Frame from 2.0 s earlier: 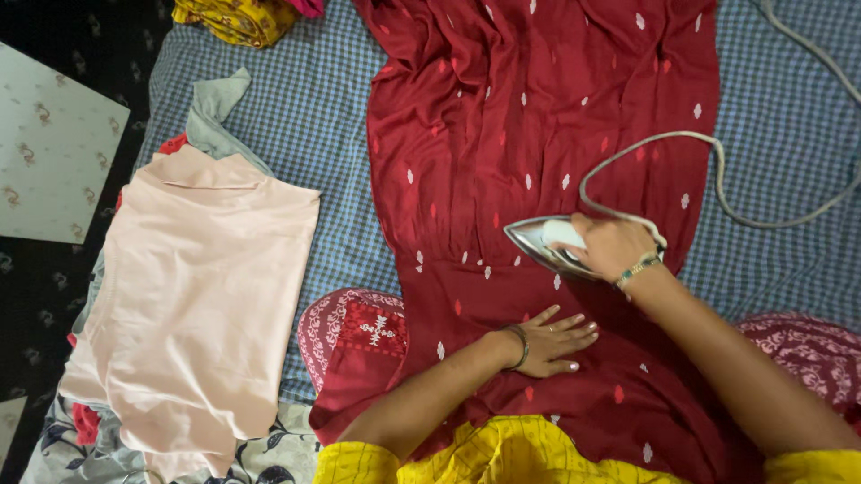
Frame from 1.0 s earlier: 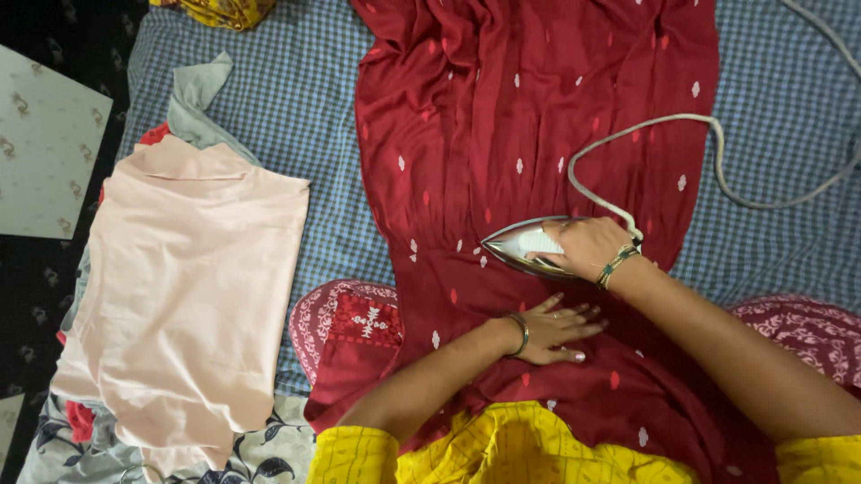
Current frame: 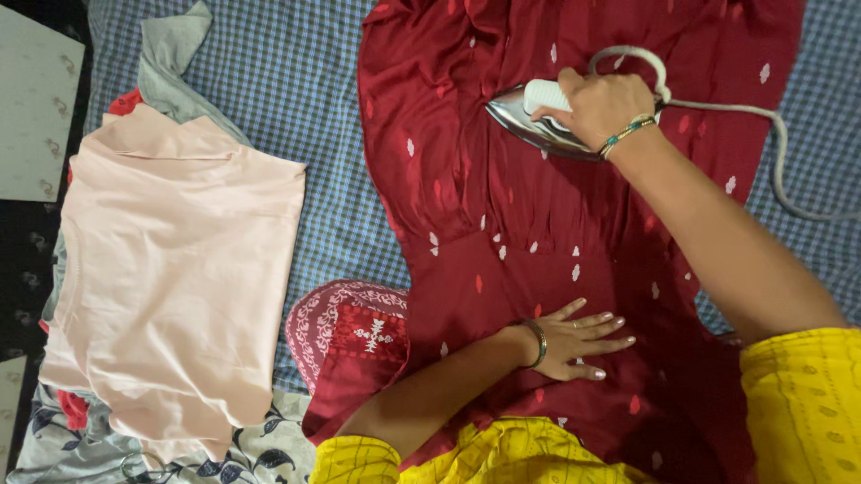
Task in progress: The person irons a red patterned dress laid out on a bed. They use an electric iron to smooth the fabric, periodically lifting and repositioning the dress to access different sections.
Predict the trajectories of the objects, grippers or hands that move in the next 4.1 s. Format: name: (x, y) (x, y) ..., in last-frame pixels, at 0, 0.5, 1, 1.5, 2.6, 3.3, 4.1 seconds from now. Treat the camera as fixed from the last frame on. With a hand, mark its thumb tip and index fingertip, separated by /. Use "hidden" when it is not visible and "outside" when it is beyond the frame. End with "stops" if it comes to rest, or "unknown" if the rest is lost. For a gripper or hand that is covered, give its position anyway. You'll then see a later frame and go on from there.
white and chrome electric iron: (557, 118) (570, 120) (551, 232) (538, 131) (488, 130) (557, 210) (615, 162)
left hand: (599, 379)/(629, 343) (573, 345)/(598, 310) (585, 354)/(600, 321) (540, 316)/(520, 244) (534, 318)/(540, 272) (533, 330)/(543, 280) (593, 296)/(608, 258)
right hand: (534, 117)/(576, 91) (550, 120)/(587, 99) (534, 243)/(555, 208) (516, 132)/(554, 105) (465, 131)/(495, 103) (536, 206)/(558, 183) (594, 162)/(625, 126)

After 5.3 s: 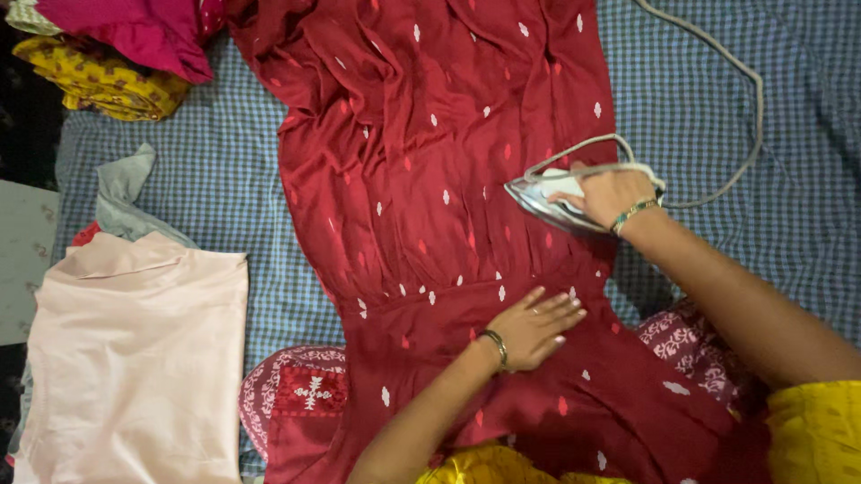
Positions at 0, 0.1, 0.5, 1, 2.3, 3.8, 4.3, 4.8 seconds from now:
white and chrome electric iron: (572, 198) (570, 177) (584, 99) (602, 225) (540, 151) (735, 89) (754, 106) (732, 125)
left hand: (562, 343)/(584, 311) (579, 345)/(599, 313) (581, 333)/(602, 315) (583, 335)/(602, 314) (557, 322)/(578, 295) (557, 322)/(580, 297) (561, 323)/(582, 298) (473, 293)/(480, 272)
right hand: (551, 198)/(582, 175) (551, 180)/(579, 158) (559, 100)/(598, 80) (596, 224)/(601, 200) (524, 152)/(554, 132) (714, 126)/(736, 114) (711, 135)/(735, 133) (694, 158)/(752, 139)

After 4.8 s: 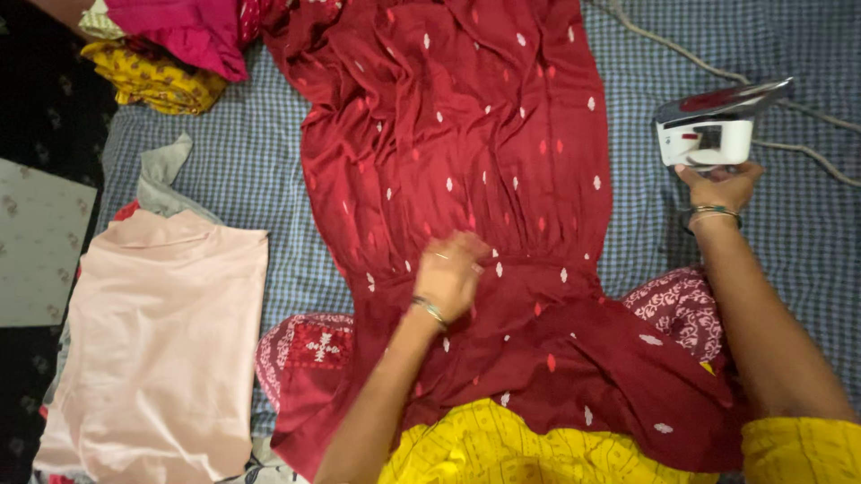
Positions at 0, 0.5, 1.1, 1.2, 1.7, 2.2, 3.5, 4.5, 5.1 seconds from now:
red patterned dress: (464, 208) (481, 215) (471, 215) (469, 226) (472, 242) (462, 242) (462, 242) (473, 218) (446, 193)
left hand: (469, 271)/(476, 251) (399, 282)/(345, 274) (335, 317)/(336, 302) (345, 343)/(353, 337) (327, 413)/(336, 402) (360, 449)/(323, 407) (559, 313)/(587, 313) (564, 315)/(579, 301) (554, 317)/(568, 297)
right hand: (679, 169)/(731, 155) (583, 255)/(617, 250) (647, 266)/(654, 256) (631, 297)/(634, 289) (641, 368)/(636, 344) (689, 386)/(686, 379) (530, 80)/(512, 92) (466, 67)/(476, 64) (451, 76)/(442, 82)

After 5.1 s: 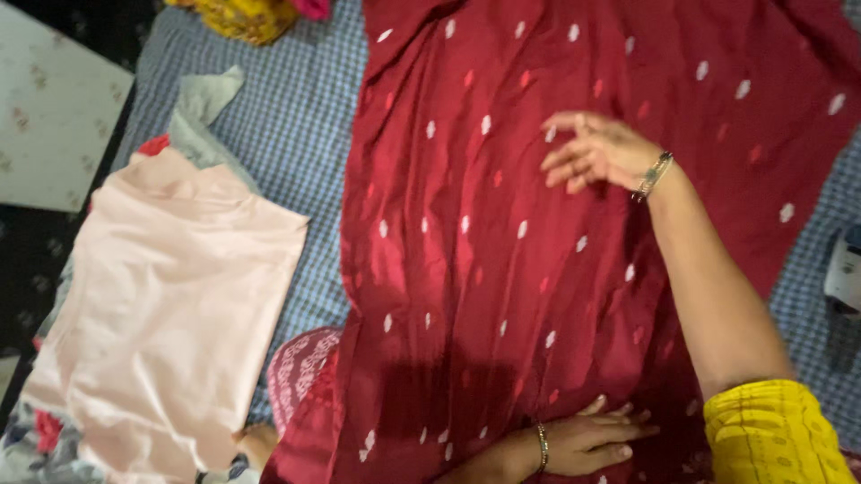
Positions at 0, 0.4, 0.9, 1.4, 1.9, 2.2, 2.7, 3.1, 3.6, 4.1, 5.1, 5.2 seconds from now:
white and chrome electric iron: (846, 269) (846, 269) (846, 269) (846, 269) (846, 269) (846, 269) (846, 269) (846, 269) outside (666, 335) (710, 308) (709, 310)
red patterned dress: (545, 255) (545, 255) (545, 255) (508, 221) (550, 290) stops
left hand: (630, 450)/(651, 426) (544, 380)/(560, 384) (451, 319)/(451, 313) (402, 325)/(399, 329) (394, 315)/(376, 303) (409, 332)/(392, 314) (519, 447)/(534, 423) (556, 428)/(571, 409) (676, 454)/(701, 433) (631, 460)/(666, 434) (683, 443)/(718, 424) (681, 445)/(717, 429)
right hand: (597, 107)/(577, 105) (538, 100)/(504, 111) (515, 72)/(511, 63) (433, 50)/outside outside (424, 51)/(427, 22) (531, 309)/(506, 305) (788, 321)/(825, 323) outside (647, 348)/(689, 322) (699, 315)/(741, 290) (698, 317)/(745, 297)

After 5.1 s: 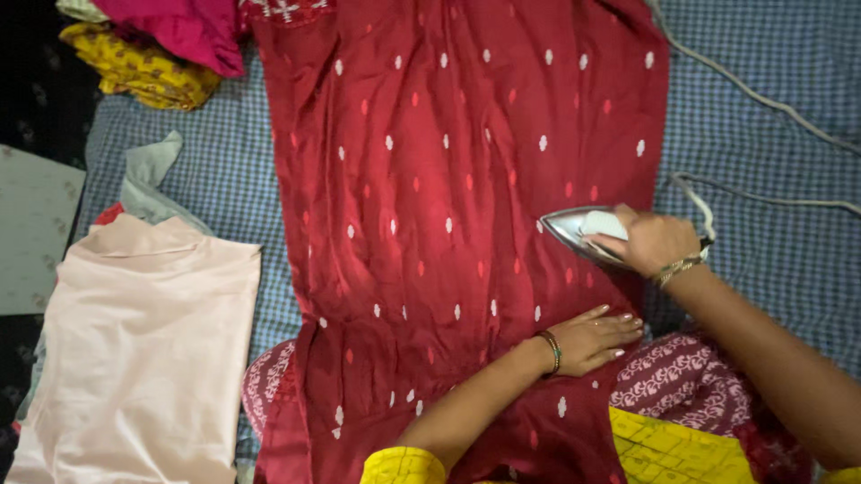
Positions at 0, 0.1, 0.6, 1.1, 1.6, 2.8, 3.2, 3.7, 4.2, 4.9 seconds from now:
white and chrome electric iron: (605, 235) (606, 237) (631, 107) (640, 104) (624, 213) (575, 122) (571, 117) (573, 229) (566, 223) (565, 165)
left hand: (617, 356)/(641, 332) (616, 358)/(641, 336) (612, 354)/(637, 341) (603, 357)/(625, 350) (617, 361)/(638, 347) (577, 368)/(601, 340) (573, 369)/(596, 344) (579, 371)/(606, 344) (580, 370)/(605, 343) (527, 350)/(552, 318)
right hand: (590, 239)/(619, 212) (591, 241)/(623, 216) (611, 97)/(661, 91) (617, 90)/(666, 81) (600, 213)/(633, 190) (550, 111)/(596, 99) (546, 104)/(585, 97) (548, 228)/(585, 210) (543, 219)/(579, 202) (542, 157)/(586, 144)

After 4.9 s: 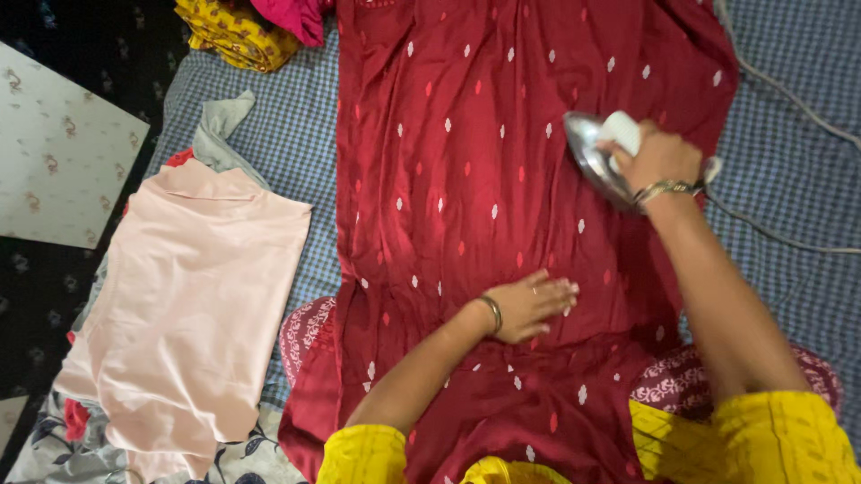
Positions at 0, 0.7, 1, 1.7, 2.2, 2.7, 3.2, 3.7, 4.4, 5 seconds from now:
white and chrome electric iron: (616, 157) (562, 159) (570, 104) (547, 227) (532, 179) (526, 93) (511, 192) (500, 238) (485, 99) (469, 206)
left hand: (553, 329)/(581, 303) (580, 358)/(608, 338) (581, 356)/(608, 339) (578, 358)/(601, 339) (563, 356)/(583, 332) (576, 364)/(594, 353) (486, 314)/(476, 299) (477, 330)/(473, 300) (481, 345)/(488, 308) (493, 338)/(497, 308)
right hand: (596, 145)/(641, 139) (544, 151)/(587, 142) (551, 90)/(595, 84) (533, 232)/(560, 208) (517, 176)/(550, 161) (506, 85)/(546, 76) (492, 192)/(523, 173) (488, 241)/(512, 221) (466, 95)/(506, 76) (454, 211)/(479, 194)

